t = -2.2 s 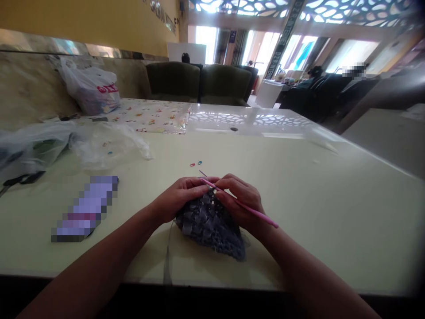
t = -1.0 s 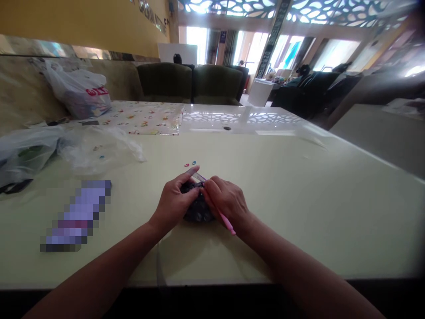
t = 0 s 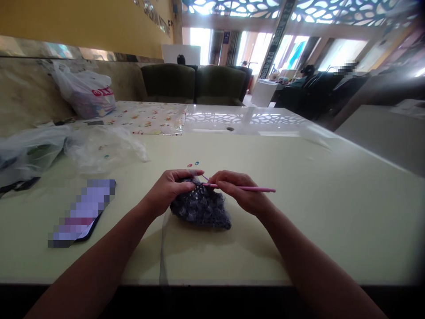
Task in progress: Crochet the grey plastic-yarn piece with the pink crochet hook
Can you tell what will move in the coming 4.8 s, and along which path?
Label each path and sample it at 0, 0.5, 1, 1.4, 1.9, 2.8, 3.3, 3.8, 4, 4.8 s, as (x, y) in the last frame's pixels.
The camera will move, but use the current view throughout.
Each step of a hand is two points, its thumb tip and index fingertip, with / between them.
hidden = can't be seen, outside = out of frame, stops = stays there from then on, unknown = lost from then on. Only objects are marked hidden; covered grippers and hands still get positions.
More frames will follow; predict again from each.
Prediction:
pink crochet hook: (239, 188) (236, 196) (229, 201) (225, 205) (226, 214) (233, 199) (239, 192) (238, 196) (227, 209) (236, 198)
grey crocheted plastic-yarn piece: (201, 207) (210, 215) (208, 218) (206, 219) (202, 224) (208, 221) (204, 212) (204, 208) stops
left hand: (198, 186)/(205, 173) (209, 192)/(216, 180) (212, 190)/(206, 165) (211, 192)/(202, 163) (210, 198)/(214, 172) (213, 196)/(220, 183) (205, 195)/(213, 184) (201, 190)/(206, 171) (205, 192)/(207, 167) (200, 186)/(205, 172)
right hand: (217, 183)/(213, 190) (214, 185)/(222, 194) (208, 192)/(219, 201) (205, 192)/(216, 201) (206, 200)/(217, 206) (211, 191)/(208, 189) (218, 188)/(214, 193) (216, 190)/(211, 198) (207, 191)/(212, 200) (214, 189)/(212, 197)

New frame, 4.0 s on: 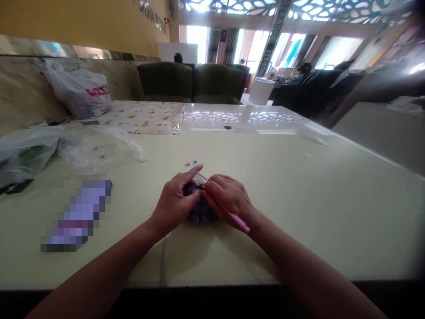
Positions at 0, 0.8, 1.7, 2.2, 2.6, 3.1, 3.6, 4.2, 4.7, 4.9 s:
pink crochet hook: (224, 209) (234, 197) (237, 188) (225, 205) (228, 214) (241, 190) (231, 199) (238, 192) (239, 189) (238, 194)
grey crocheted plastic-yarn piece: (201, 206) (200, 209) (208, 210) (204, 217) (201, 223) (197, 216) (207, 225) (205, 217) (202, 210) (205, 207)
left hand: (203, 192)/(204, 167) (197, 186)/(203, 171) (199, 178)/(203, 166) (208, 190)/(201, 164) (202, 194)/(206, 164) (192, 188)/(203, 167) (211, 203)/(218, 186) (206, 189)/(214, 180) (199, 190)/(205, 176) (199, 190)/(205, 168)
right hand: (204, 191)/(210, 199) (211, 189)/(210, 196) (217, 177)/(222, 189) (204, 187)/(213, 196) (204, 202)/(215, 205) (221, 181)/(226, 201) (208, 192)/(208, 192) (216, 183)/(215, 190) (217, 188)/(213, 195) (214, 189)/(213, 197)

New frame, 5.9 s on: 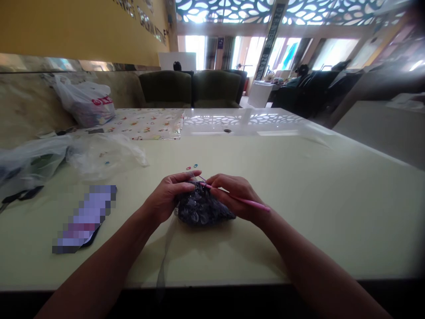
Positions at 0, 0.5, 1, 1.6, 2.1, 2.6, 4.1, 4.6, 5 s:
pink crochet hook: (235, 197) (230, 190) (231, 198) (219, 211) (235, 207) (243, 193) (245, 190) (233, 200) (218, 179)
grey crocheted plastic-yarn piece: (201, 206) (210, 214) (205, 214) (203, 217) (201, 217) (199, 214) (200, 231) (209, 228) (199, 211)
left hand: (199, 187)/(203, 174) (205, 193)/(208, 177) (206, 188)/(199, 163) (209, 192)/(203, 168) (197, 191)/(201, 162) (192, 188)/(201, 166) (193, 196)/(208, 171) (210, 195)/(215, 188) (189, 172)/(187, 186)
right hand: (212, 190)/(211, 196) (211, 185)/(218, 193) (208, 188)/(213, 195) (205, 189)/(212, 199) (212, 195)/(216, 200) (218, 184)/(228, 199) (221, 189)/(230, 200) (209, 194)/(216, 202) (200, 197)/(205, 199)

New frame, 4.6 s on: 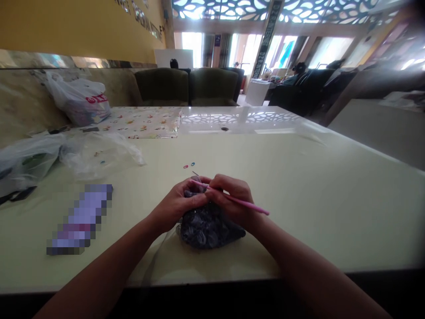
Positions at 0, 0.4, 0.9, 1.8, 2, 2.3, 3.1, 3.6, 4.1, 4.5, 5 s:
pink crochet hook: (230, 198) (214, 176) (205, 179) (199, 174) (202, 175) (207, 177) (208, 187) (218, 177) (229, 194) (234, 207) (235, 205)
grey crocheted plastic-yarn piece: (206, 225) (196, 209) (201, 200) (197, 198) (195, 203) (202, 205) (202, 211) (201, 202) (205, 210) (206, 220) (204, 221)
left hand: (207, 192)/(212, 185) (185, 170)/(184, 184) (186, 174)/(182, 184) (185, 176)/(182, 182) (186, 175)/(184, 183) (187, 175)/(184, 186) (195, 187)/(190, 193) (189, 175)/(187, 184) (199, 187)/(202, 168) (205, 197)/(207, 173) (202, 202)/(206, 174)
right hand: (206, 192)/(213, 200) (197, 195)/(202, 197) (206, 179)/(217, 189) (208, 187)/(205, 178) (199, 184)/(201, 188) (211, 188)/(219, 199) (204, 229)/(204, 201) (207, 199)/(207, 173) (211, 182)/(208, 189) (211, 191)/(206, 196) (210, 192)/(205, 199)

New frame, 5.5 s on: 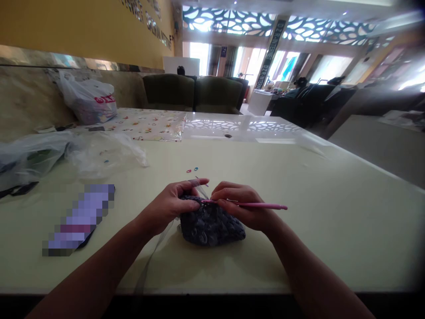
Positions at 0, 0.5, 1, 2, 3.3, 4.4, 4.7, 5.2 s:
pink crochet hook: (244, 205) (223, 225) (238, 217) (243, 200) (240, 199) (231, 208) (220, 216) (235, 219)
left hand: (202, 205)/(209, 182) (208, 199)/(205, 178) (201, 201)/(208, 178) (197, 199)/(207, 181) (204, 191)/(205, 176) (208, 200)/(205, 172) (210, 198)/(204, 178) (198, 196)/(206, 177)
right hand: (221, 201)/(213, 209) (210, 197)/(213, 209) (213, 205)/(210, 207) (219, 195)/(221, 206) (218, 190)/(220, 202) (213, 202)/(213, 209) (210, 197)/(212, 207) (215, 204)/(212, 212)

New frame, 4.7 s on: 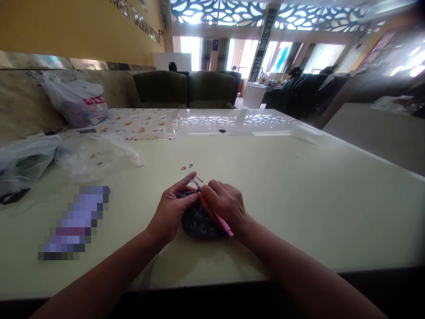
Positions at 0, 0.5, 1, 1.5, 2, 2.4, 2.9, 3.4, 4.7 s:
pink crochet hook: (214, 210) (227, 212) (226, 199) (230, 203) (235, 196) (229, 204) (217, 216) (232, 196) (212, 217)
grey crocheted plastic-yarn piece: (200, 219) (196, 218) (199, 219) (206, 219) (201, 215) (199, 208) (202, 221) (197, 209) (197, 221)
left hand: (203, 193)/(197, 174) (191, 192)/(199, 173) (199, 200)/(205, 182) (200, 189)/(210, 190) (192, 195)/(200, 183) (192, 192)/(195, 167) (199, 196)/(205, 179) (188, 186)/(194, 172) (202, 197)/(206, 179)
right hand: (203, 192)/(206, 202) (207, 199)/(205, 206) (209, 193)/(209, 201) (211, 191)/(204, 192) (217, 193)/(205, 197) (208, 197)/(203, 200) (203, 198)/(205, 207) (214, 190)/(211, 199) (204, 195)/(203, 204)

